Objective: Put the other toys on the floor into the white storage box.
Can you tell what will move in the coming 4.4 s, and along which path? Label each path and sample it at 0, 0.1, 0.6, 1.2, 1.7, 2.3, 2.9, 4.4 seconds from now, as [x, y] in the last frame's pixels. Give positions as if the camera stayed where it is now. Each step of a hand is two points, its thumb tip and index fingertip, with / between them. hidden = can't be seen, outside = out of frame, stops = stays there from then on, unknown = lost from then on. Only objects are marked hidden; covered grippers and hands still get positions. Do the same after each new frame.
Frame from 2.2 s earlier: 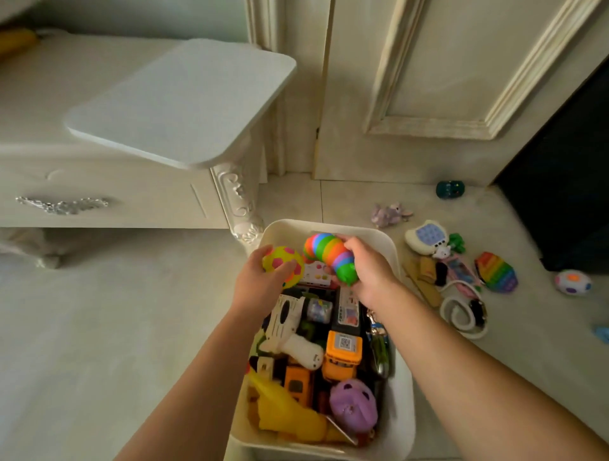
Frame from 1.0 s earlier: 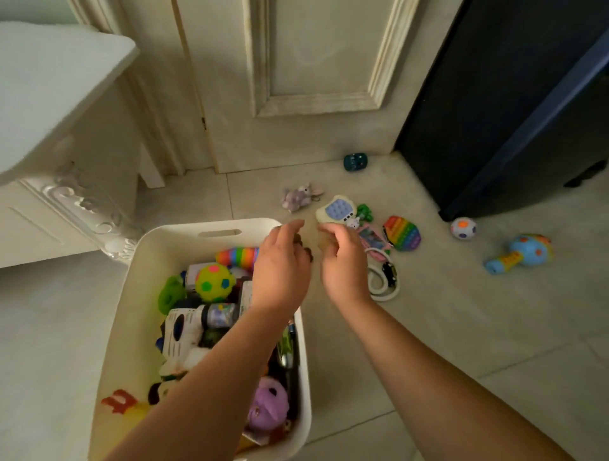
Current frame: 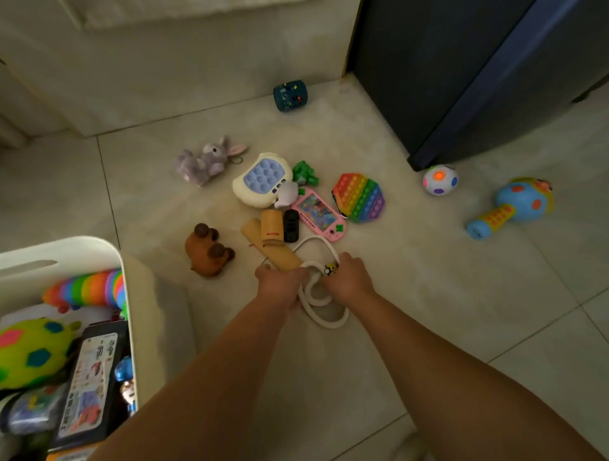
coiled white rope: [320, 290] [325, 291] [385, 259] [373, 262] [331, 297] hidden hidden outside
small yellow and black toy car: [331, 269] [333, 268] [359, 271] [354, 286] [322, 317] outside outside hidden
blue and yellow duck microphone toy: [514, 204] [514, 204] [514, 204] [512, 206] [415, 246] outside outside outside
left hand: [312, 265]/[278, 266] [331, 260]/[321, 281] [372, 251]/[374, 255] [367, 265]/[368, 265] [336, 288]/[332, 291] outside outside outside
right hand: [318, 276]/[335, 267] [319, 273]/[330, 269] [415, 223]/[409, 211] [463, 229]/[465, 229] [415, 270]/[426, 281] outside outside outside

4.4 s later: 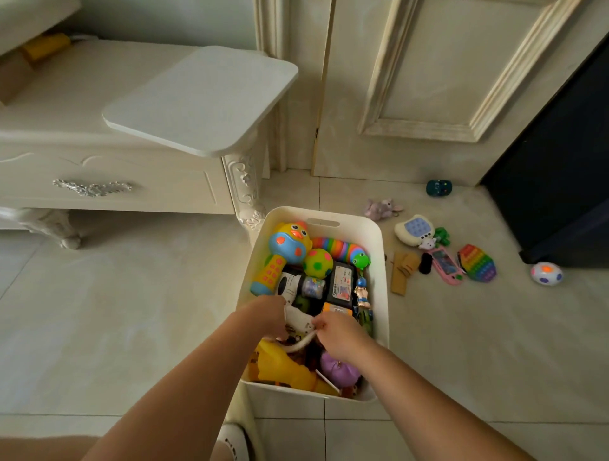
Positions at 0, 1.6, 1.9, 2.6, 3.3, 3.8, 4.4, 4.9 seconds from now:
brown capybara toy: hidden hidden [400, 246] [326, 257] [281, 315] [278, 322] stops
tan wooden toy airplane: [403, 270] hidden [415, 258] [377, 274] [305, 333] [313, 334] stops

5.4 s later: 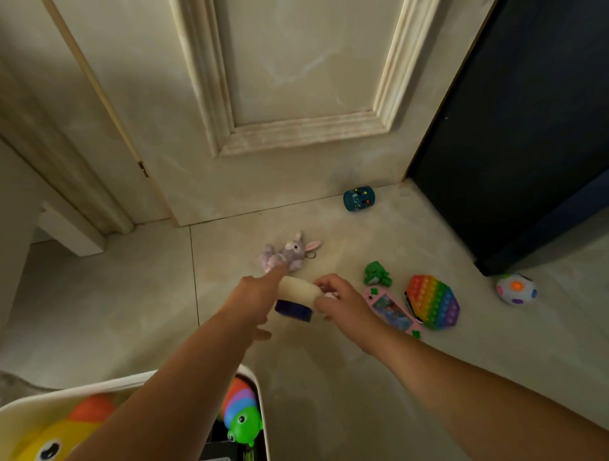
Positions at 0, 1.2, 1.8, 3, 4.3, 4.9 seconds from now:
cream and blue pop-it game console: [298, 298] [198, 285] [167, 329] outside hidden hidden
lilac plush bunny: [287, 255] [297, 277] [286, 272] outside [197, 414] [197, 414]
left hand: [286, 263]/[272, 282] [188, 275]/[199, 264] [149, 338]/[185, 307] outside [381, 340]/[379, 312] [380, 330]/[364, 313]
right hand: [312, 302]/[306, 290] [284, 292]/[286, 282] [259, 285]/[274, 272] outside [403, 334]/[398, 317] [379, 330]/[391, 295]

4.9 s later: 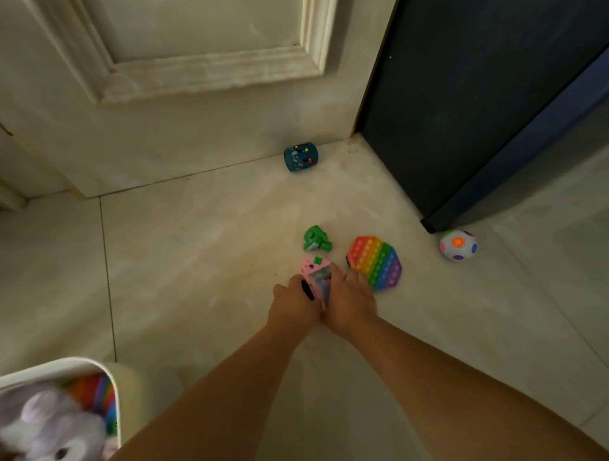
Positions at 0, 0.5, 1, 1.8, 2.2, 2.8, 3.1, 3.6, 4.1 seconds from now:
pink handheld water game: [320, 279] [286, 285] [286, 293] [222, 326] hidden outside outside outside outside
black and white toy car: [308, 290] hidden hidden [297, 289] outside outside outside outside outside
rainbow octagon pop-it: [375, 262] [375, 262] [381, 257] [295, 332] outside outside outside stops
left hand: [315, 298]/[301, 282] [305, 275]/[298, 278] [298, 279]/[286, 276] [243, 316]/[232, 303] unknown
right hand: [317, 298]/[331, 260] [305, 285]/[305, 267] [366, 276]/[357, 255] [273, 313]/[291, 256] outside outside outside outside [213, 369]/[179, 387]

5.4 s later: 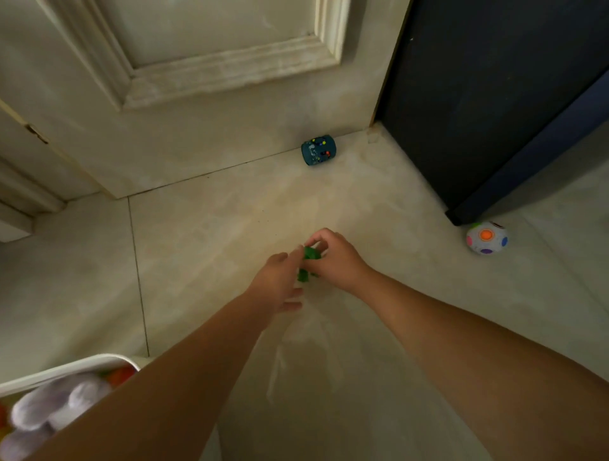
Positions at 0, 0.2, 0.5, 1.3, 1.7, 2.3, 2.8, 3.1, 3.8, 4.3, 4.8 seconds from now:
small green toy figure: [308, 262] [303, 271] [320, 273] [319, 245] [280, 235] [281, 244] [284, 245] [288, 251] [155, 348] outside outside
white puzzle ball with colored dots: [486, 238] [486, 238] [486, 238] [384, 256] [314, 253] [286, 267] [284, 267] [299, 272] hidden hidden hidden
dark teal cylinder bead puzzle: [319, 149] [319, 149] [319, 149] [319, 149] [319, 149] [319, 149] [322, 165] [316, 211] [212, 381] outside outside
left hand: [303, 247]/[298, 255] [316, 249]/[308, 250] [334, 260]/[326, 260] [324, 229]/[338, 240] [278, 222]/[314, 226] [273, 233]/[297, 240] [274, 236]/[297, 244] [285, 240]/[305, 252] [52, 447]/[139, 422] outside outside
right hand: [297, 260]/[305, 248] [315, 253]/[311, 238] [445, 222]/[456, 203] [372, 242]/[382, 240] [329, 220]/[322, 231] [309, 177]/[324, 146] [308, 174]/[321, 159] [303, 209]/[314, 196] [95, 450]/[127, 402] outside outside

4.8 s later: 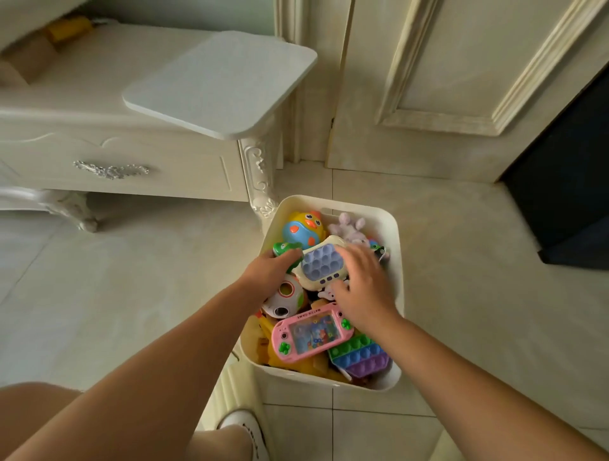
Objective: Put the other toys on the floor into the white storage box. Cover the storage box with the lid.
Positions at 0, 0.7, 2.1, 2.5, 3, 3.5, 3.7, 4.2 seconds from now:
cream and blue pop-it game console: [322, 262] [423, 261] stops
small green toy figure: [286, 252] [274, 252] [364, 254] stops
white puzzle ball with colored dots: [284, 297] [262, 315] [374, 232] stops
dark teal cylinder bead puzzle: [379, 286] [404, 296] stops
white storage box: [322, 293] [322, 293] [323, 295] [345, 288] [431, 284] [421, 267] [426, 268] [418, 294]
left hand: [299, 246]/[299, 258] [282, 251]/[278, 259] [261, 307]/[250, 310] [272, 277]/[274, 275] [358, 259]/[337, 218] [318, 280]/[321, 256] [316, 274]/[313, 253] [249, 163]/[251, 159]
right hand: [321, 280]/[324, 241] [252, 327]/[270, 293] [388, 292]/[403, 287] [413, 318]/[411, 315] [420, 337]/[416, 333] [371, 308]/[365, 305] [365, 297]/[345, 319] [359, 197]/[352, 205]

